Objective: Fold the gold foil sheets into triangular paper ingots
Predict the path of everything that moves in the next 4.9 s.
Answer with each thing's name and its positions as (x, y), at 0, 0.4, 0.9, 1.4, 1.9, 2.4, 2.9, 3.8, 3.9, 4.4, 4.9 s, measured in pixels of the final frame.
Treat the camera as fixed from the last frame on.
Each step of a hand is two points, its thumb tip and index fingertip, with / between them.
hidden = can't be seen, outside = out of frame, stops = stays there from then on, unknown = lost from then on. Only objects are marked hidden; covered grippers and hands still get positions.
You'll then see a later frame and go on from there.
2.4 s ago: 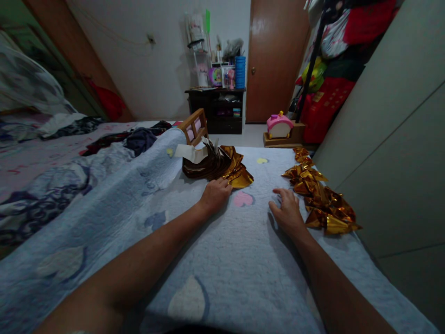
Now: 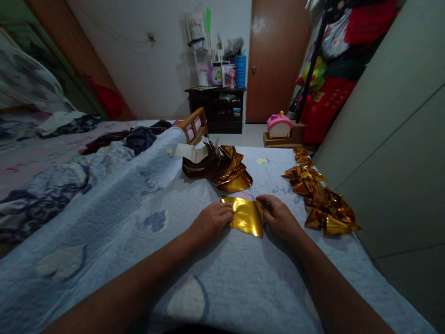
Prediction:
gold foil sheet: (245, 215) (245, 216) (240, 208) (238, 214) (239, 223) stops
left hand: (230, 219)/(233, 224) (228, 222)/(230, 221) (228, 231)/(237, 221) (237, 232)/(245, 235) (232, 217)/(231, 224) (235, 213)/(233, 221) (240, 224)/(237, 204) (237, 215)/(233, 219) stops
right hand: (265, 211)/(254, 201) (266, 213)/(256, 209) (261, 212)/(257, 212) (257, 229)/(252, 229) (248, 223)/(250, 223) (250, 215)/(252, 214) (251, 213)/(254, 211) (245, 215)/(247, 217) stops

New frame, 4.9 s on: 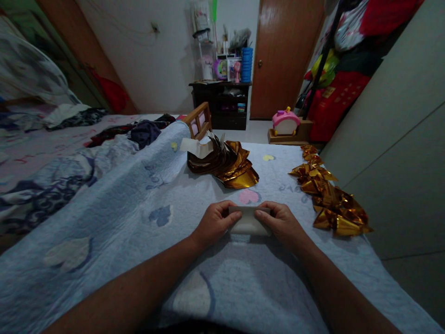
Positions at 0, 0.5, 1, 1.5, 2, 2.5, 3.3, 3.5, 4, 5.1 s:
left hand: (244, 214)/(240, 217) (243, 213)/(238, 216) (237, 215)/(236, 217) (237, 214)/(240, 210) (242, 225)/(241, 219) (241, 230)/(241, 219) (237, 235)/(242, 216) (237, 235)/(243, 205) (236, 232)/(240, 204) (238, 209)/(235, 208)
right hand: (254, 213)/(255, 218) (254, 214)/(253, 218) (255, 214)/(256, 216) (256, 214)/(255, 206) (254, 215)/(251, 219) (248, 224)/(251, 220) (245, 226)/(251, 214) (253, 219)/(257, 206) (259, 216)/(260, 215) (259, 211)/(261, 203)

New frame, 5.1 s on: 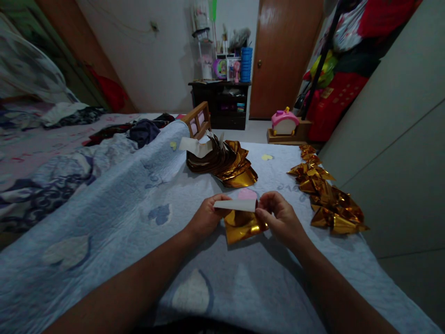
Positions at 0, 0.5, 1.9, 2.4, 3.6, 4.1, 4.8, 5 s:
gold foil sheet: (242, 219) (248, 220) (244, 209) (246, 214) (245, 214) (246, 215) (247, 218) (248, 218)
left hand: (237, 207)/(234, 207) (232, 217)/(241, 211) (243, 214)/(243, 205) (243, 211)/(245, 208) (240, 207)/(246, 207) (239, 208)/(246, 208) (246, 219)/(246, 214) (243, 213)/(243, 213)
right hand: (257, 209)/(259, 202) (257, 217)/(251, 208) (250, 214)/(255, 192) (251, 213)/(247, 205) (250, 218)/(245, 205) (250, 211)/(245, 211) (254, 206)/(254, 213) (254, 206)/(254, 213)

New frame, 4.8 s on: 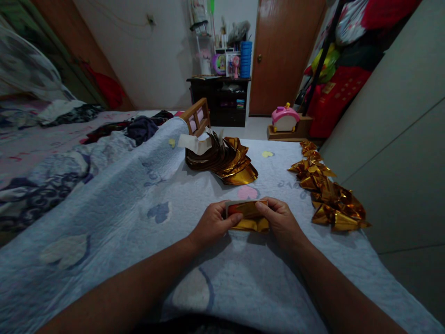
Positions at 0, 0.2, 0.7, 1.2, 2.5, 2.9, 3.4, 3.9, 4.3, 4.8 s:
gold foil sheet: (248, 215) (248, 215) (246, 217) (247, 217) (242, 221) (244, 221) (245, 221) (241, 222) (238, 223) (244, 222)
left hand: (246, 217)/(246, 211) (243, 211)/(243, 211) (239, 204)/(239, 215) (239, 206)/(238, 208) (233, 212)/(235, 212) (239, 218)/(243, 222) (243, 230)/(243, 221) (240, 232)/(243, 222) (235, 233)/(244, 222) (232, 234)/(244, 223)
right hand: (255, 203)/(254, 210) (255, 203)/(255, 210) (253, 203)/(253, 211) (252, 204)/(254, 213) (251, 211)/(253, 215) (251, 212)/(255, 215) (248, 212)/(248, 216) (244, 223)/(244, 221) (235, 226)/(242, 220) (250, 230)/(255, 210)

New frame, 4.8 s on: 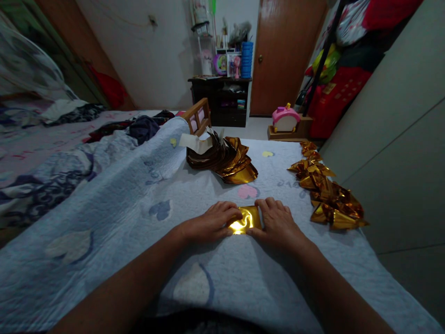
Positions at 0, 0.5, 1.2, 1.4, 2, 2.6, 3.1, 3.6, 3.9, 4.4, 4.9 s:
gold foil sheet: (243, 220) (245, 220) (243, 219) (243, 215) (243, 206) (241, 217) stops
left hand: (232, 231)/(243, 221) (232, 234)/(244, 221) (238, 237)/(242, 225) (235, 226)/(240, 225) (233, 212)/(239, 214) (234, 227)/(237, 230) (234, 222)/(235, 225) (233, 222)/(233, 223) stops
right hand: (250, 228)/(255, 209) (266, 227)/(260, 208) (256, 229)/(252, 225) (256, 224)/(251, 224) (258, 219)/(249, 216) (250, 228)/(249, 228) (251, 222)/(249, 229) (251, 219)/(249, 223) stops

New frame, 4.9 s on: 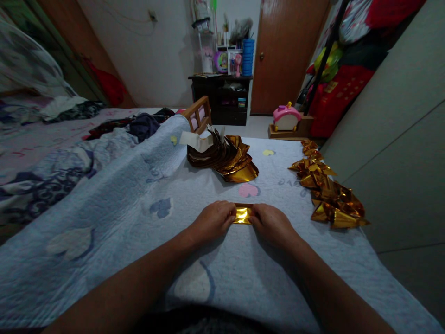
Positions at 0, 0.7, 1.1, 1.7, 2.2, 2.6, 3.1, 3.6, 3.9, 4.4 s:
gold foil sheet: (243, 213) (242, 214) (241, 213) (240, 212) (244, 213) (246, 214) (242, 214) (241, 211) (242, 212) (235, 203)
left hand: (233, 218)/(234, 219) (233, 218)/(235, 219) (232, 218)/(233, 219) (233, 219)/(232, 218) (231, 219)/(232, 218) (231, 219)/(232, 219) (235, 222)/(234, 221) (240, 216)/(238, 218) (240, 216)/(236, 220) (224, 201)/(226, 205)
right hand: (252, 216)/(252, 219) (251, 215)/(249, 217) (246, 217)/(246, 219) (240, 217)/(244, 209) (254, 217)/(254, 201) (265, 208)/(260, 199) (248, 223)/(247, 224) (241, 219)/(240, 217) (243, 216)/(243, 219) (264, 202)/(262, 208)

